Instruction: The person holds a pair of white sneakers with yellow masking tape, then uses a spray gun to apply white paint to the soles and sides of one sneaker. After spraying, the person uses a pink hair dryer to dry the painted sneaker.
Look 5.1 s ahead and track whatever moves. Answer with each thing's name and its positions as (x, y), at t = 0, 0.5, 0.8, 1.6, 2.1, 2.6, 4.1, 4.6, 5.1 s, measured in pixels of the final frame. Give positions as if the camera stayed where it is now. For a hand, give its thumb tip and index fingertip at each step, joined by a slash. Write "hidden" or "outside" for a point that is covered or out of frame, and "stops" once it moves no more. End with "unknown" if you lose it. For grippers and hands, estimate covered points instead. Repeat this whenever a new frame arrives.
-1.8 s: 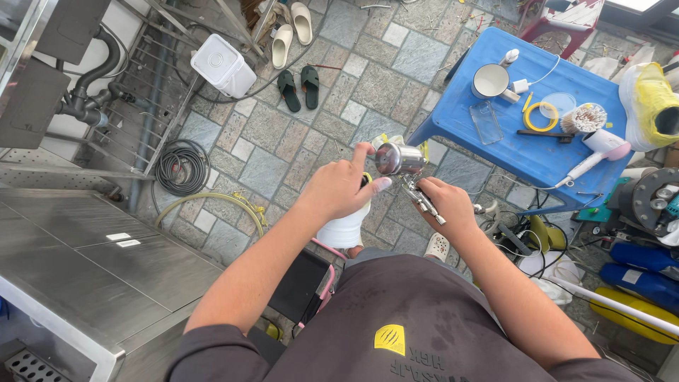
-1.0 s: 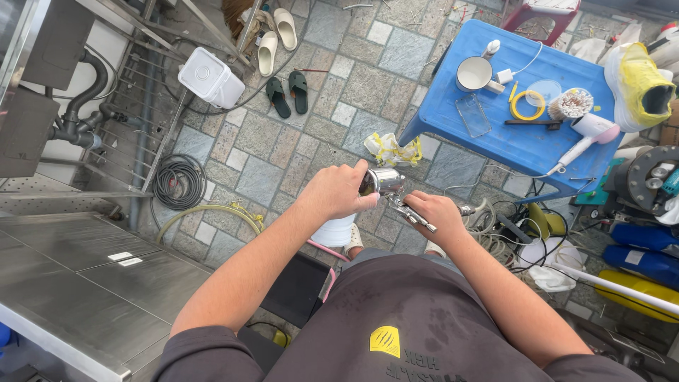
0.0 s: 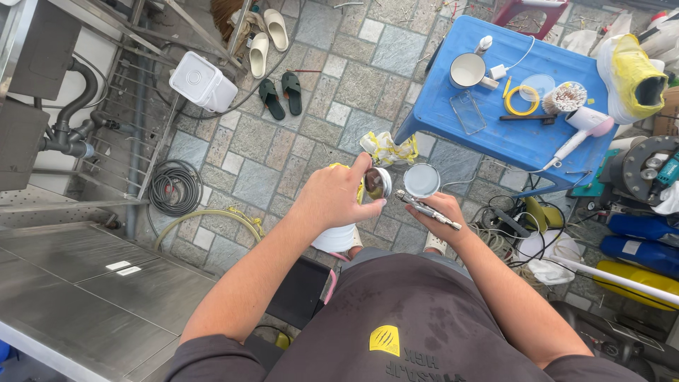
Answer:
metal spray gun: (419, 199) (417, 209) (414, 208) (405, 194) (406, 193) (407, 197) (392, 174) (392, 188) (428, 156)
white sneaker with yellow masking tape: (337, 212) (336, 214) (333, 212) (344, 203) (338, 195) (341, 210) (313, 156) (317, 150) (325, 155)
round metal spray gun cup lid: (377, 184) (380, 186) (376, 185) (389, 179) (390, 175) (391, 180) (379, 134) (368, 151) (442, 115)
left hand: (380, 204)/(363, 169) (379, 207)/(368, 165) (375, 206)/(366, 166) (390, 200)/(372, 168) (388, 193)/(379, 164) (396, 198)/(384, 163) (313, 187)/(308, 167) (321, 167)/(310, 156) (325, 181)/(318, 164)
right hand: (407, 210)/(410, 199) (404, 220)/(408, 212) (407, 221)/(410, 210) (407, 214)/(411, 202) (408, 215)/(413, 201) (413, 218)/(413, 202) (386, 193)/(395, 192) (386, 214)/(401, 223) (417, 182)/(417, 178)

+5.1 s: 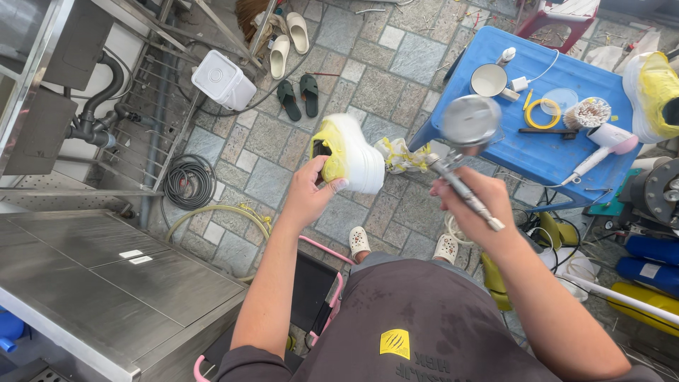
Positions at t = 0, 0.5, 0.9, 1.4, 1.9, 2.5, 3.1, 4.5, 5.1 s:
metal spray gun: (452, 161) (512, 155) (491, 162) (460, 154) (420, 182) (428, 153) (402, 183) (389, 202) (426, 167)
white sneaker with yellow masking tape: (347, 155) (362, 126) (353, 125) (347, 151) (335, 153) stops
round metal spray gun cup lid: (469, 121) (589, 117) (534, 125) (476, 112) (404, 143) (415, 107) (379, 148) (366, 172) (419, 130)
left hand: (346, 181)/(339, 163) (360, 193)/(349, 165) (359, 186)/(343, 159) (367, 156)/(345, 141) (351, 129)/(331, 137) (349, 127)/(328, 138) (335, 107)/(321, 123) (328, 95)/(324, 112) (328, 91)/(325, 108)
right hand: (440, 186)/(439, 183) (488, 176)/(483, 175) (467, 185)/(465, 185) (445, 175)/(458, 171) (418, 207)/(433, 207) (427, 177)/(433, 173) (409, 207)/(413, 197) (392, 226)/(397, 225) (419, 186)/(432, 192)

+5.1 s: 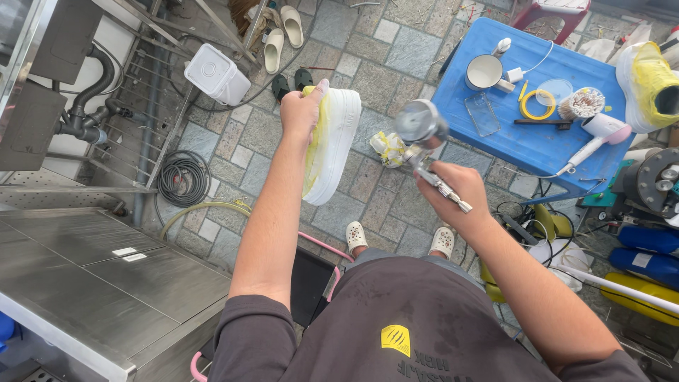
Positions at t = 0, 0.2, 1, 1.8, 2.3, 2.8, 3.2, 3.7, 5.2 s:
metal spray gun: (423, 158) (429, 149) (417, 166) (469, 158) (479, 172) (431, 174) (410, 171) (408, 172) (414, 170)
white sneaker with yellow masking tape: (330, 143) (333, 143) (335, 141) (343, 137) (311, 137) (319, 135) (317, 124) (320, 125) (318, 131)
round metal spray gun cup lid: (416, 121) (429, 114) (404, 125) (487, 122) (499, 141) (415, 151) (383, 147) (384, 141) (391, 141)
left hand: (324, 82)/(321, 100) (329, 84)/(323, 103) (335, 85)/(326, 104) (344, 145)/(338, 130) (313, 139)/(300, 118) (320, 146)/(307, 128) (315, 114)/(307, 96) (312, 107)/(311, 96) (295, 104)/(297, 103)
right hand: (416, 178)/(429, 184) (419, 166)/(431, 166) (413, 187)/(425, 195) (448, 171)/(459, 175) (461, 189)/(466, 189) (428, 192)/(441, 188) (417, 194)/(429, 186) (413, 193)/(427, 193) (414, 192)/(429, 187)

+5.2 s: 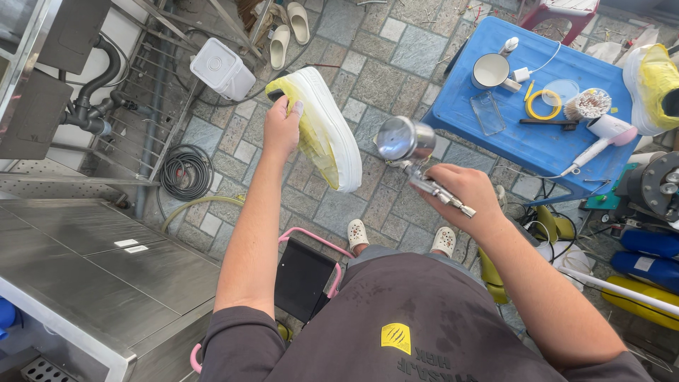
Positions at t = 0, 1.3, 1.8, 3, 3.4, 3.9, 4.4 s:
metal spray gun: (417, 169) (411, 176) (435, 192) (427, 171) (420, 179) (424, 169) (417, 190)
white sneaker with yellow masking tape: (320, 128) (320, 117) (328, 129) (336, 165) (337, 162) (331, 154) (328, 136)
round metal spray gun cup lid: (395, 139) (407, 134) (414, 159) (401, 137) (394, 149) (398, 135) (387, 168)
left hand: (299, 101)/(300, 100) (292, 124)/(288, 108) (294, 115)/(299, 108) (307, 139)/(302, 147) (306, 135)/(304, 144) (309, 125)/(311, 127) (314, 125)/(315, 109)
right hand: (417, 191)/(432, 186) (408, 202)/(420, 214) (433, 215)/(449, 215) (431, 194)/(448, 197) (428, 201)/(445, 201) (426, 193)/(438, 192) (428, 211)/(436, 206)

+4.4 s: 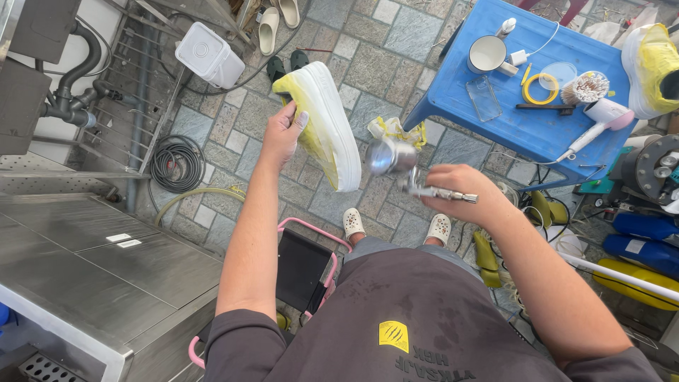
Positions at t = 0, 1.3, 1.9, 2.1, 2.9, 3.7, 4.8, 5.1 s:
metal spray gun: (412, 179) (445, 157) (399, 180) (419, 153) (464, 160) (432, 162) (421, 156) (436, 124)
white sneaker with yellow masking tape: (321, 125) (319, 119) (328, 114) (332, 114) (321, 96) (342, 132) (340, 120) (342, 125)
round metal spray gun cup lid: (382, 157) (457, 122) (391, 134) (422, 106) (478, 125) (419, 127) (406, 120) (438, 84)
left hand: (306, 114)/(307, 98) (319, 94)/(331, 82) (327, 89)/(338, 75) (329, 90)/(342, 77) (307, 75)/(288, 74) (315, 126)/(320, 125) (312, 127)/(315, 126) (314, 133)/(317, 131)
right hand: (424, 201)/(432, 196) (424, 175)/(437, 175) (394, 203)/(404, 211) (408, 176)/(417, 181) (447, 175)/(465, 187) (428, 182)/(440, 187) (421, 177)/(430, 181) (428, 146)/(430, 141)

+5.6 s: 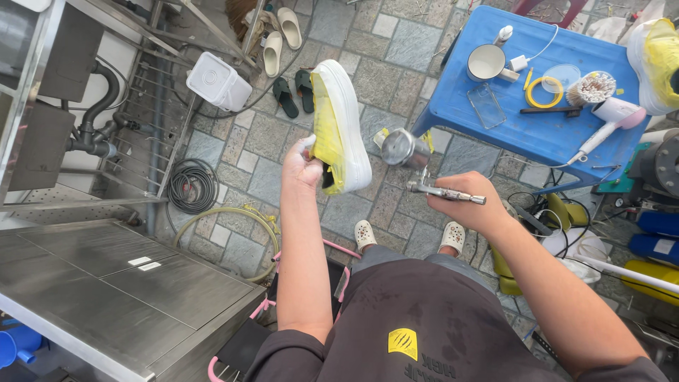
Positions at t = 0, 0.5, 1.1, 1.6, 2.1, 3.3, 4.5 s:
metal spray gun: (421, 178) (430, 162) (452, 137) (453, 174) (475, 138) (418, 205) (451, 166)
white sneaker with yellow masking tape: (338, 127) (341, 126) (347, 137) (343, 138) (356, 147) (317, 126) (313, 129)
round metal spray gun cup lid: (397, 146) (417, 128) (444, 94) (437, 142) (472, 94) (392, 187) (465, 138)
left hand: (311, 136)/(313, 134) (315, 140)/(316, 138) (317, 151)/(315, 146) (301, 132)/(312, 131) (309, 129)/(321, 129) (282, 134)/(303, 146) (310, 145)/(294, 140)
right hand: (428, 198)/(439, 199) (429, 184)/(438, 187) (446, 158)/(458, 159) (451, 195)/(464, 196) (465, 161)/(481, 167) (427, 224)/(434, 216) (440, 188)/(441, 179)

